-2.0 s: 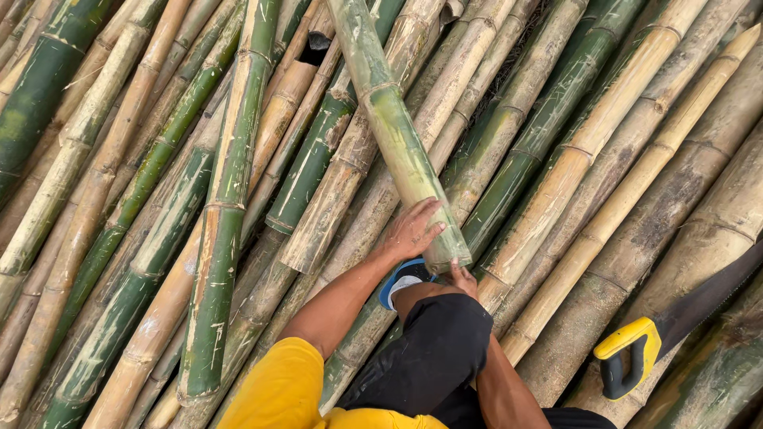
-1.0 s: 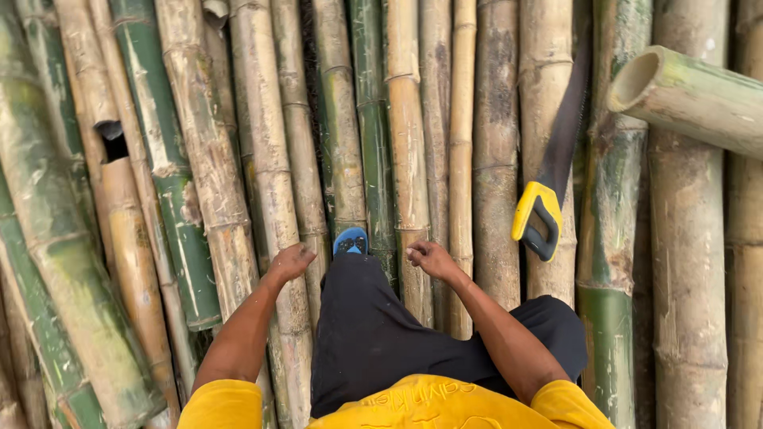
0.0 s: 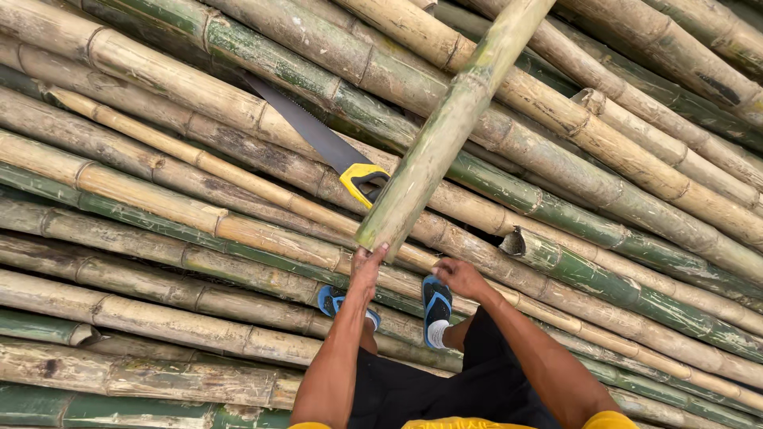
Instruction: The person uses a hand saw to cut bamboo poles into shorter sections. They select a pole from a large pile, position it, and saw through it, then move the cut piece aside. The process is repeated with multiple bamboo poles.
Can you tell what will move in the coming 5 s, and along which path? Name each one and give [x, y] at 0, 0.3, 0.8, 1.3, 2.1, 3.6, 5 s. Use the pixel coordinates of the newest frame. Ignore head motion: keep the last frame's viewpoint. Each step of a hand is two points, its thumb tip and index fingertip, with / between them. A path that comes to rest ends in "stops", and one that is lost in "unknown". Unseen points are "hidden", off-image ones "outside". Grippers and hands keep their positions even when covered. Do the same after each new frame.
tan and green bamboo section: [459, 119] [435, 202] [463, 210] [363, 378] outside outside outside
left hand: [386, 246]/[381, 236] [278, 392]/[282, 400] [369, 249]/[385, 265] [295, 376]/[309, 395] [392, 281]/[396, 292] outside/[294, 375] outside
right hand: [434, 270]/[436, 272] [492, 202]/[461, 211] [344, 413]/[329, 428] [417, 214]/[419, 203] [489, 186]/[493, 179] [222, 372]/[248, 390] [381, 344]/[394, 346]

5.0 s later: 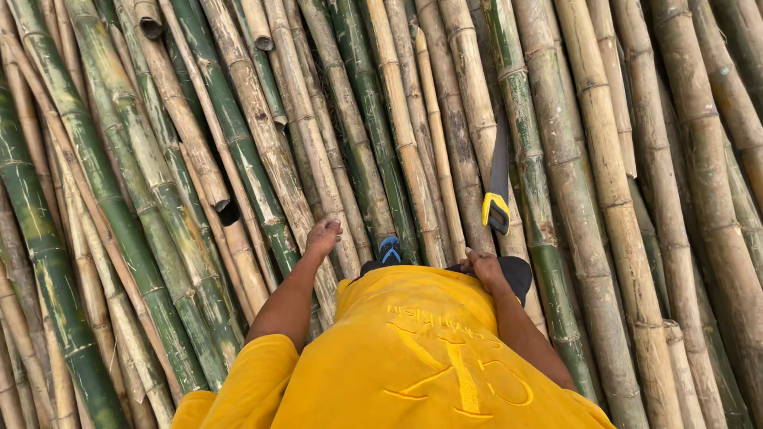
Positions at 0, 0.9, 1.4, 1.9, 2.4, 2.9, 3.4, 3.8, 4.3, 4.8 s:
left hand: [340, 219]/[339, 219] [351, 250]/[351, 252] [380, 231]/[374, 230] [458, 251]/[453, 249] [439, 193]/[434, 191] [404, 143]/[400, 147] [303, 68]/[305, 72] [307, 81]/[302, 85] outside outside
right hand: [462, 242]/[459, 255] [456, 251]/[454, 257] [456, 288]/[452, 293] [458, 353]/[450, 355] [395, 314]/[392, 313] [460, 263]/[453, 261] [426, 149]/[420, 158] [428, 63]/[426, 71] [394, 6]/[394, 17] outside

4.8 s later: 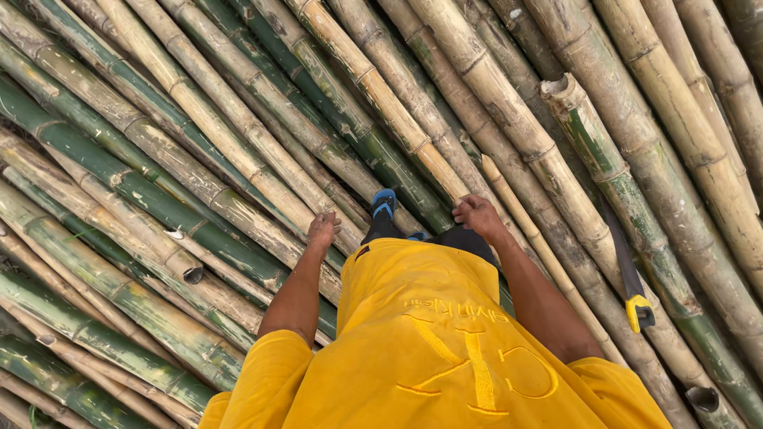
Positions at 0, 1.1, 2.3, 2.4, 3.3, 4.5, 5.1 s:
long dark green bamboo pole: [360, 137] [360, 137] [496, 286] [512, 291] [724, 132] [650, 159] [632, 171]
yellow-handled hand saw: [629, 280] [629, 280] [629, 280] [629, 280] [629, 280] [629, 280] [602, 285]
left hand: [333, 208]/[323, 210] [387, 159]/[394, 172] [399, 162]/[418, 167] [413, 151]/[435, 156] outside/[696, 4] [621, 115]/[658, 102] [605, 111]/[640, 97]
right hand: [458, 199]/[456, 203] [437, 206]/[437, 216] [478, 213]/[467, 236] [506, 215]/[487, 240] outside/[737, 198] [633, 235]/[636, 241] [598, 313]/[609, 320]

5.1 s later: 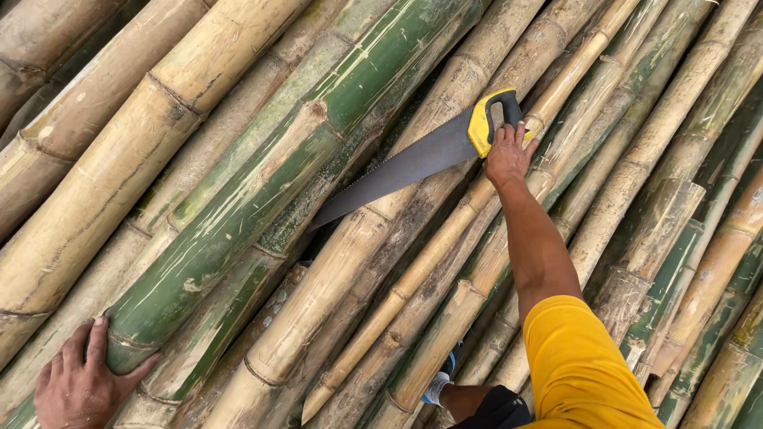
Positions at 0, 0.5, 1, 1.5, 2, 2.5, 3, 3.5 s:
long dark green bamboo pole: [244, 209] [239, 199] [251, 190] [137, 316] [57, 412] [71, 401] [148, 318] [126, 327]
yellow-handled hand saw: [441, 149] [552, 233] outside outside outside outside outside outside
left hand: [154, 361]/[100, 325] [151, 357]/[92, 323] [161, 351]/[105, 318] [147, 364]/[77, 322] [175, 345]/[135, 310] [170, 351]/[132, 313] [158, 362]/[120, 324] [155, 366]/[114, 326]
right hand: [491, 153]/[500, 131] [626, 276]/[638, 263] outside outside outside outside outside outside

